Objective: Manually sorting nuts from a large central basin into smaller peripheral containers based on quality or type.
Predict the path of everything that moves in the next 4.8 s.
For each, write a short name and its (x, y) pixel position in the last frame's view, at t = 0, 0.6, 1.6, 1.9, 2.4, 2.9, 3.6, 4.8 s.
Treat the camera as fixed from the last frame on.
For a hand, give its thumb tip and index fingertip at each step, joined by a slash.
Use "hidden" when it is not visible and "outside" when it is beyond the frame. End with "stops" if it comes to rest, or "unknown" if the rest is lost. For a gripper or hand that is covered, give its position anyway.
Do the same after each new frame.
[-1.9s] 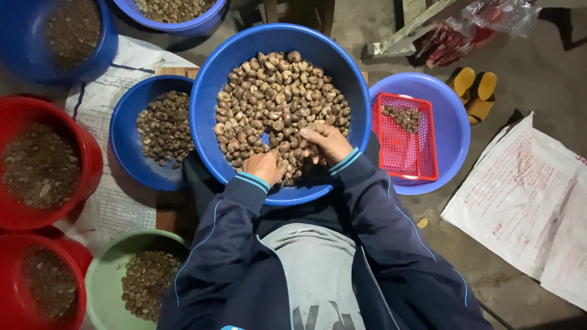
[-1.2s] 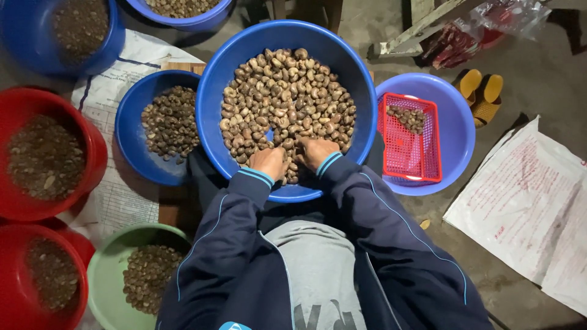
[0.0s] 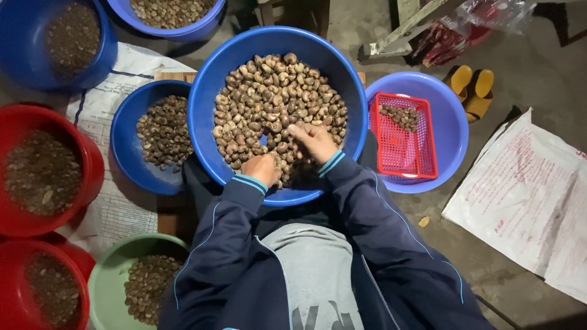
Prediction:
handful of cashew nuts: (299, 147) hidden (307, 144) (328, 131) (303, 141) (283, 149) (296, 143) hidden
left hand: (277, 168)/(268, 166) (251, 138)/(258, 139) (248, 121)/(244, 111) (253, 119)/(248, 112) (244, 119)/(245, 120) (237, 128)/(237, 126) (303, 146)/(299, 127) (239, 140)/(234, 132)
right hand: (293, 126)/(298, 139) (291, 164)/(294, 157) (301, 120)/(299, 121) (334, 108)/(322, 108) (302, 120)/(308, 109) (281, 130)/(277, 130) (308, 120)/(300, 131) (384, 104)/(408, 84)

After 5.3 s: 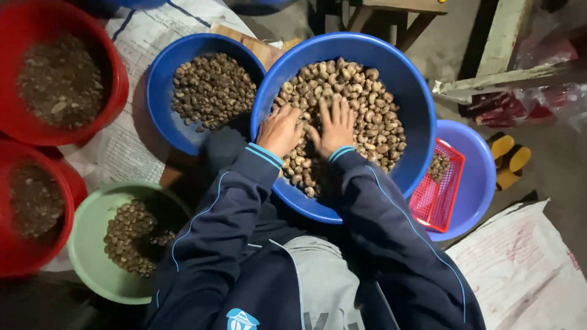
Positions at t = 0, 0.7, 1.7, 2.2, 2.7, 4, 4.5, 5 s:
handful of cashew nuts: hidden hidden hidden (358, 128) hidden hidden hidden (344, 128)
left hand: (300, 123)/(297, 118) (301, 115)/(300, 110) (302, 98)/(303, 88) (303, 89)/(302, 96) (294, 109)/(295, 94) (296, 121)/(293, 113) (301, 123)/(298, 115) (304, 129)/(304, 114)
right hand: (308, 127)/(321, 99) (339, 80)/(350, 67) (319, 109)/(326, 98) (372, 109)/(360, 113) (340, 113)/(345, 108) (323, 120)/(331, 115) (319, 115)/(327, 110) (360, 102)/(347, 107)

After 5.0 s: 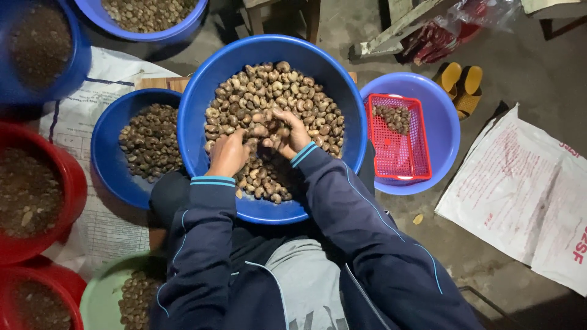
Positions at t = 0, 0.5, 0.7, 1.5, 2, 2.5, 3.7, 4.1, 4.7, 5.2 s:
handful of cashew nuts: (274, 134) (275, 136) (276, 136) (277, 139) hidden hidden (264, 151) (377, 131) hidden hidden
left hand: (245, 147)/(241, 133) (245, 150)/(239, 146) (245, 157)/(241, 143) (224, 132)/(224, 126) (241, 131)/(243, 131) (249, 138)/(249, 136) (261, 136)/(256, 124) (245, 142)/(246, 136) (248, 148)/(249, 144) (228, 131)/(223, 127)
right hand: (278, 105)/(270, 114) (262, 131)/(267, 124) (263, 136)/(269, 128) (275, 106)/(269, 121) (295, 109)/(297, 108) (275, 115)/(285, 115) (256, 120)/(252, 128) (399, 108)/(376, 113) (416, 144)/(408, 147) (286, 91)/(284, 78)

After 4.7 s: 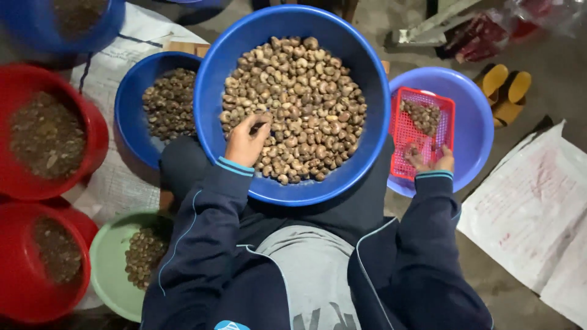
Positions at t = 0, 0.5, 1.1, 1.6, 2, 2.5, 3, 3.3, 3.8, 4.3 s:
handful of cashew nuts: hidden hidden hidden hidden hidden hidden hidden (323, 106) (317, 107) (311, 109)
left hand: (267, 125)/(269, 120) (250, 104)/(245, 100) (252, 101)/(251, 97) (259, 115)/(258, 100) (254, 111)/(257, 100) (258, 112)/(259, 107) (256, 105)/(255, 97) (267, 110)/(273, 100) (270, 116)/(272, 105) (275, 113)/(282, 103)
right hand: (443, 142)/(434, 145) (314, 67)/(314, 53) (288, 123)/(286, 102) (302, 119)/(300, 109) (286, 116)/(287, 105) (297, 95)/(300, 93) (292, 109)/(302, 105) (333, 84)/(322, 86) (292, 126)/(298, 115) (315, 82)/(304, 94)

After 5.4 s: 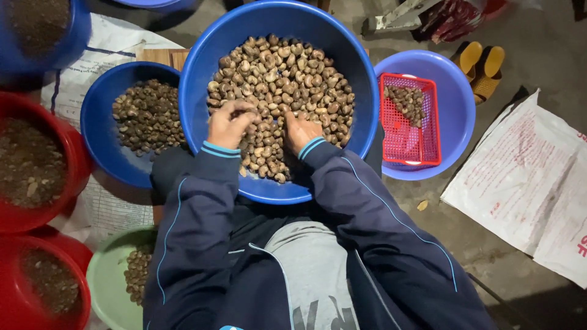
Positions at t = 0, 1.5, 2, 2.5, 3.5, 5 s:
handful of cashew nuts: hidden hidden (313, 117) (317, 114) (324, 109) hidden
left hand: (254, 116)/(251, 108) (243, 113)/(243, 109) (259, 140)/(262, 131) (238, 112)/(247, 113) (242, 108)/(242, 104) (236, 122)/(230, 112)
right hand: (284, 132)/(289, 117) (275, 133)/(278, 122) (311, 102)/(306, 94) (283, 105)/(289, 98) (331, 76)/(322, 91) (252, 116)/(257, 107)

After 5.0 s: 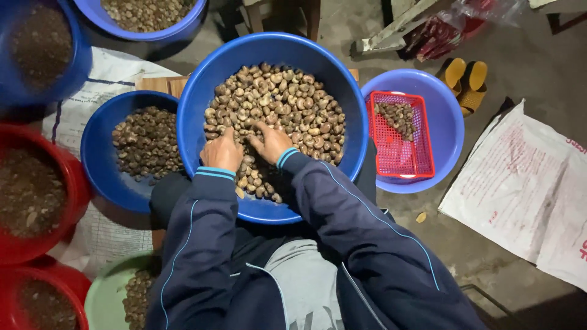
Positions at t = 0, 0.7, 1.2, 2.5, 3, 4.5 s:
left hand: (236, 145)/(230, 134) (233, 143)/(229, 137) (263, 145)/(259, 140) (231, 154)/(232, 148) (225, 152)/(224, 146) (232, 153)/(229, 144)
right hand: (252, 139)/(256, 129) (271, 117)/(260, 127) (264, 122)/(256, 133) (420, 145)/(413, 148) (341, 139)/(337, 128) (402, 161)/(400, 160)

